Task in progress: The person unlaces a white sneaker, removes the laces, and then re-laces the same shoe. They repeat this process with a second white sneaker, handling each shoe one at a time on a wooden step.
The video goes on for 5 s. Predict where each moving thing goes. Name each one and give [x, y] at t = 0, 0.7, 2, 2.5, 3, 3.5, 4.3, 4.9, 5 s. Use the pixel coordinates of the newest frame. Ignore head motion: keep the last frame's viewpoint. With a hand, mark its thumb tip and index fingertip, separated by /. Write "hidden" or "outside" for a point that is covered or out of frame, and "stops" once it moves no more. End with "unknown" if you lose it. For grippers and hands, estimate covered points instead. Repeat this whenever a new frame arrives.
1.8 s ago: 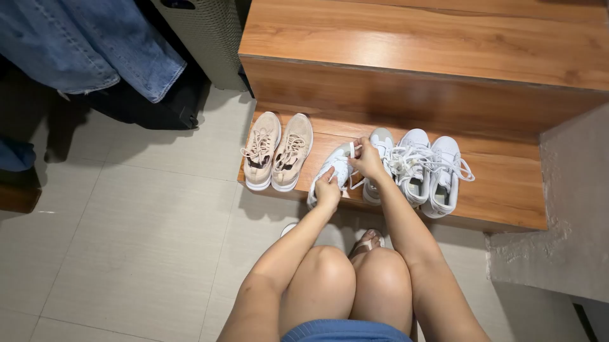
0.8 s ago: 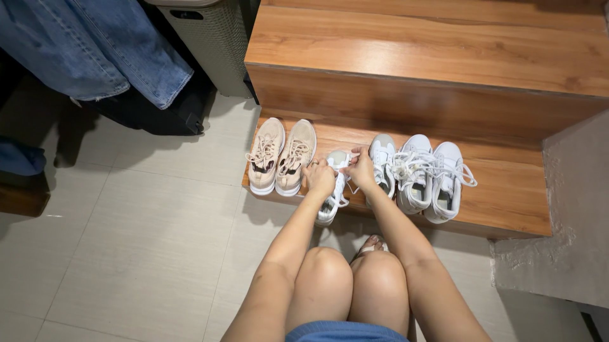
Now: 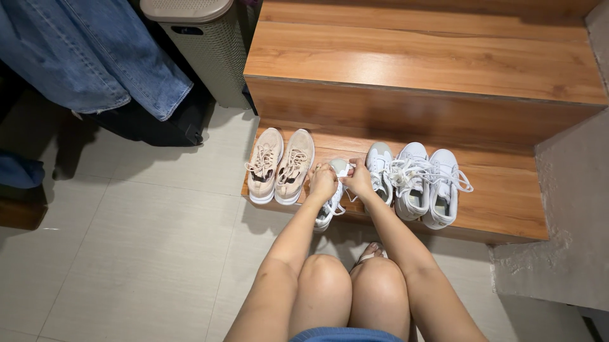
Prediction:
white sneaker with grey toe: [332, 193] [329, 193] [335, 172] [346, 169] [361, 162] [360, 160] [362, 153] [355, 150] [356, 150]
white shoelace: [343, 184] [340, 180] [338, 159] [347, 160] [352, 167] [360, 156] [362, 148] [354, 148] [356, 146]
left hand: [336, 183]/[336, 183] [329, 172]/[326, 168] [316, 159]/[316, 158] [340, 169]/[340, 168] [322, 184]/[319, 179] [360, 171]/[353, 164] [351, 172]/[347, 169] [331, 171]/[327, 164] [341, 167]/[330, 157]
right hand: [342, 179]/[351, 162] [338, 175]/[337, 179] [348, 172]/[340, 162] [362, 169]/[344, 162] [377, 164]/[353, 143] [375, 168]/[352, 145] [379, 159]/[353, 129] [376, 152]/[351, 133] [376, 156]/[351, 134]

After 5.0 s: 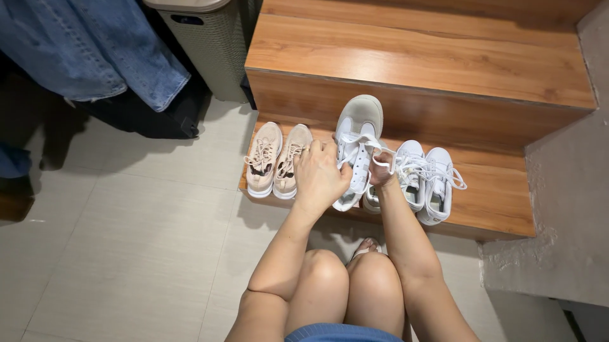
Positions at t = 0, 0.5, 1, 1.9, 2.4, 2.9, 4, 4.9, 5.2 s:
white sneaker with grey toe: [357, 150] [367, 146] [374, 138] [380, 132] [400, 121] [386, 126] [374, 137] [371, 144] [371, 142]
white shoelace: [358, 146] [363, 152] [360, 145] [356, 151] [348, 167] [342, 173] [366, 136] stops
left hand: [343, 167]/[332, 156] [345, 177]/[340, 174] [352, 163]/[343, 157] [335, 169]/[343, 175] [331, 187]/[334, 188] [327, 208]/[328, 206] [340, 153]/[342, 141] [363, 157]/[359, 151] [364, 160]/[359, 155]
right hand: [377, 156]/[352, 133] [395, 147]/[354, 127] [393, 151]/[366, 118] [399, 140]/[373, 114] [434, 125]/[394, 95] [408, 135]/[374, 106] [392, 146]/[362, 121] [389, 152]/[366, 133] [390, 151]/[362, 132]

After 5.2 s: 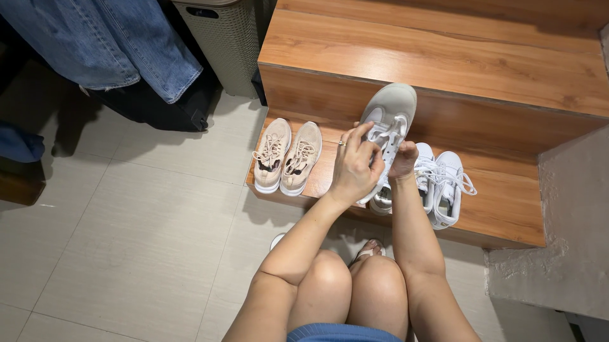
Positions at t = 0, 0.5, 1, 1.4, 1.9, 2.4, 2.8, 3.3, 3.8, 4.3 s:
white sneaker with grey toe: [385, 138] [389, 138] [391, 139] [394, 137] [397, 145] [386, 150] [388, 150] [375, 154] [380, 148] [386, 147]
white shoelace: [383, 135] [385, 135] [386, 134] [389, 133] [394, 139] [386, 139] [385, 140] [373, 144] [381, 135] [388, 134]
left hand: [378, 154]/[374, 149] [386, 162]/[380, 147] [387, 157]/[386, 143] [385, 160]/[390, 147] [380, 159]/[376, 152] [382, 133]/[379, 131] [378, 143]/[383, 124] [384, 146]/[381, 140] [382, 155]/[376, 144] [387, 155]/[383, 150]
right hand: [403, 148]/[376, 127] [407, 146]/[374, 125] [409, 148]/[376, 125] [412, 148]/[372, 125] [419, 148]/[383, 126] [408, 149]/[382, 124] [410, 149]/[382, 127] [396, 151]/[375, 141] [403, 147]/[383, 143] [407, 146]/[382, 129]

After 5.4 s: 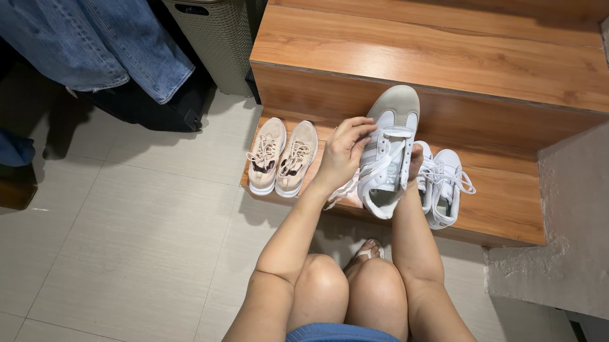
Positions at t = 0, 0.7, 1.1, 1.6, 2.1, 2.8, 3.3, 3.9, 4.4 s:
white sneaker with grey toe: [388, 150] [394, 134] [402, 103] [418, 84] [390, 121] [376, 142] [376, 144] [372, 143] [393, 114]
white shoelace: [373, 166] [380, 151] [367, 152] [358, 163] [356, 166] [359, 165] [361, 165] [359, 167] [371, 132]
left hand: [366, 139]/[373, 129] [372, 168]/[369, 166] [365, 163]/[372, 166] [347, 181]/[354, 182] [355, 162]/[367, 166] [357, 149]/[345, 149] [357, 149]/[359, 135] [364, 131]/[365, 125] [371, 123]/[369, 116]
right hand: [416, 145]/[381, 128] [409, 148]/[382, 114] [419, 114]/[390, 82] [445, 95]/[403, 58] [410, 122]/[379, 102] [397, 141]/[361, 118] [394, 148]/[364, 124] [392, 143]/[369, 127] [416, 121]/[388, 99]

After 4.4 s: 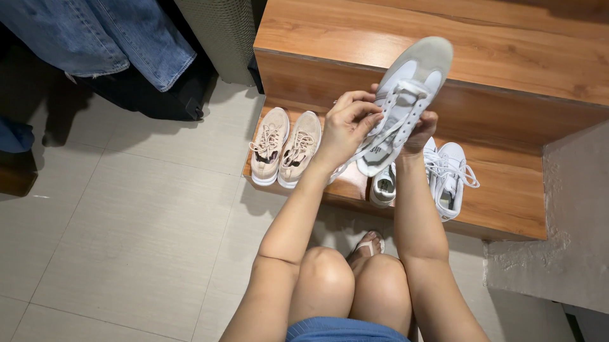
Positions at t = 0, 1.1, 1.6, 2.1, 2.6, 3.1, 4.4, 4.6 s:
white sneaker with grey toe: [403, 106] [427, 73] [431, 76] [400, 117] [401, 135] [405, 136] [413, 127] [411, 129]
white shoelace: [381, 125] [357, 150] [350, 154] [373, 141] [392, 128] [395, 128] [393, 118] [391, 118]
left hand: [381, 116]/[380, 109] [359, 164]/[362, 160] [347, 164]/[350, 169] [356, 126]/[363, 113] [393, 117]/[389, 113] [394, 129]/[403, 105] [383, 138]/[388, 121] [376, 139]/[378, 124]
right hand: [428, 114]/[398, 91] [456, 81]/[401, 52] [457, 84]/[404, 53] [421, 123]/[390, 95] [416, 136]/[390, 108] [420, 136]/[395, 102] [419, 137]/[391, 105] [417, 138]/[389, 104]

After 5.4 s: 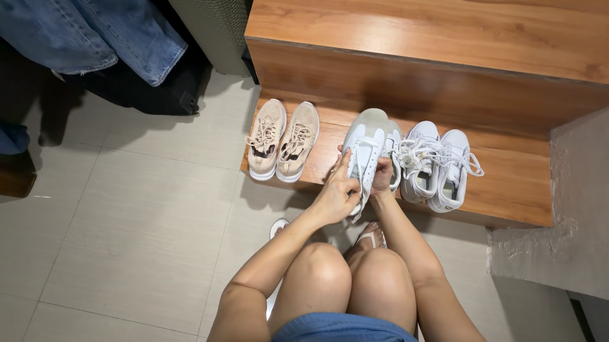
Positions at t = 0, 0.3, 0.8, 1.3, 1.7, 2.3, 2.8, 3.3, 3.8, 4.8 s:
white sneaker with grey toe: [366, 159] [360, 157] [341, 163] [342, 170] [342, 170] [342, 170] [342, 170] [342, 170] [342, 170] [351, 143]
white shoelace: [363, 171] [358, 171] [341, 157] [342, 157] [356, 140] [402, 107] [395, 76] [392, 69] [380, 126] [345, 147]
left hand: [356, 194]/[355, 191] [354, 188]/[354, 184] [344, 159]/[341, 158] [342, 127]/[338, 132] [362, 121]/[366, 123] [396, 102]/[405, 87] [404, 43]/[410, 30] [401, 30]/[405, 21] [361, 119]/[375, 117] [335, 142]/[335, 143]
right hand: [380, 158]/[351, 142] [374, 153]/[351, 144] [351, 159]/[356, 151] [357, 174]/[361, 168] [370, 132]/[364, 132] [417, 96]/[418, 92] [420, 34]/[423, 36] [422, 18]/[427, 22] [396, 110]/[402, 105] [358, 136]/[365, 126]

